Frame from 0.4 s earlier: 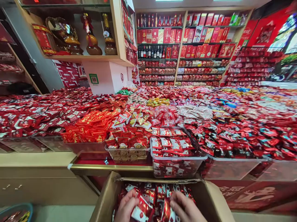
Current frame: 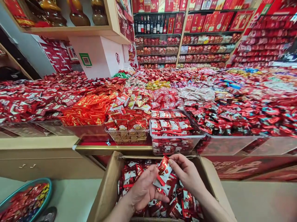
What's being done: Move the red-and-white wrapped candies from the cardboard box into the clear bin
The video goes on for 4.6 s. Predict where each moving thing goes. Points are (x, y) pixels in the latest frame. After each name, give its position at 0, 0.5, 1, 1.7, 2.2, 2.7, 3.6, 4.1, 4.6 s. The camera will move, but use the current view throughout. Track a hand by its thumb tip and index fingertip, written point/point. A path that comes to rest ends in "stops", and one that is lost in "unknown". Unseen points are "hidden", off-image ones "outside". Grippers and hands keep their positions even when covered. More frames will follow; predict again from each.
red-and-white wrapped candy: (164, 168) (167, 179) (166, 186) (160, 124) (155, 129) (155, 129) hidden hidden hidden
red-and-white wrapped candy: (161, 184) (163, 193) (161, 198) (155, 192) (149, 183) (143, 173) (156, 130) (158, 179) hidden
left hand: (158, 169)/(163, 167) (168, 174)/(171, 184) (168, 184)/(165, 195) (150, 179)/(153, 186) unknown
right hand: (170, 160)/(169, 163) (167, 166)/(165, 166) (170, 194)/(169, 184) (165, 128)/(166, 124) (159, 135)/(161, 136) (161, 135)/(161, 137) (160, 134)/(161, 137) (160, 193)/(159, 179) unknown

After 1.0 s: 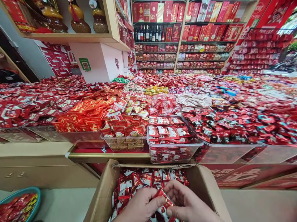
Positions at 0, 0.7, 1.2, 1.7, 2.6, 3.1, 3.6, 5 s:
red-and-white wrapped candy: (164, 200) (158, 132) (153, 137) (153, 136) hidden hidden hidden hidden
red-and-white wrapped candy: (159, 215) (153, 207) (146, 197) (139, 186) (154, 139) (156, 193) hidden (161, 137)
left hand: (166, 198)/(164, 210) (147, 193)/(150, 200) unknown
right hand: (169, 210)/(167, 198) (164, 137)/(164, 132) (157, 143)/(159, 144) (159, 144)/(159, 145) (158, 142)/(159, 145) (157, 210)/(157, 193) unknown

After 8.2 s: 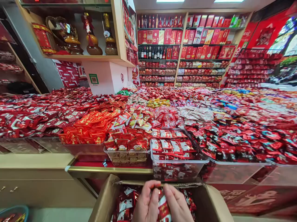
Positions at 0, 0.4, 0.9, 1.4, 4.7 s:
red-and-white wrapped candy: (163, 206) (165, 191) (164, 198) (164, 198) hidden
left hand: (157, 188)/(159, 184) (154, 173)/(156, 168) (163, 187)/(163, 195) (166, 196)/(169, 192) (128, 179)/(125, 188)

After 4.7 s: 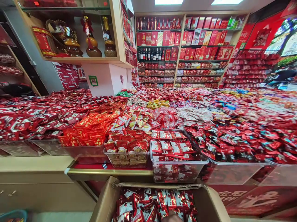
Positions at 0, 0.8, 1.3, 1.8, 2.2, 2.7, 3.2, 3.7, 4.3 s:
red-and-white wrapped candy: hidden (170, 205) (166, 201) (170, 221) (191, 161) (168, 149) (169, 150) stops
left hand: (128, 181)/(125, 191) (169, 199)/(174, 198) (170, 208)/(166, 192) outside/(168, 203) (167, 174)/(173, 169) (161, 152)/(166, 148) (162, 153)/(164, 153) (161, 154)/(165, 154) (166, 154)/(167, 155)

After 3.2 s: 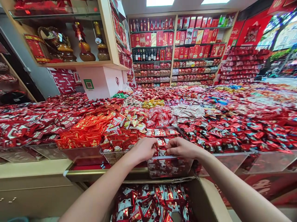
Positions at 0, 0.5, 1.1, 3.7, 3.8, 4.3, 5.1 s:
red-and-white wrapped candy: hidden hidden hidden (157, 198) (159, 195) (161, 182) (161, 184)
left hand: (155, 150)/(157, 150) (154, 151)/(158, 151) (158, 150)/(160, 151) (162, 204)/(160, 197) (163, 198)/(161, 192) (163, 186)/(165, 182) (163, 186)/(156, 173)
right hand: (168, 153)/(168, 154) (170, 154)/(170, 155) (165, 152)/(166, 153) (164, 191)/(169, 204) (167, 185)/(170, 198) (169, 183)/(168, 187) (173, 189)/(172, 187)

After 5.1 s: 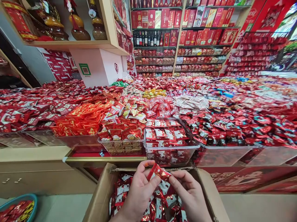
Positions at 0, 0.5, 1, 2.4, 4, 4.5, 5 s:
red-and-white wrapped candy: (159, 174) (166, 197) (174, 140) (173, 142) hidden hidden hidden
left hand: (161, 177)/(155, 163) (168, 204)/(169, 181) (169, 143)/(171, 145) (166, 144)/(172, 140) (130, 171)/(131, 170) (134, 166)/(136, 167) (152, 173)/(157, 180)
right hand: (171, 179)/(170, 177) (174, 198)/(170, 200) (184, 138)/(181, 141) (188, 145)/(180, 149) unknown

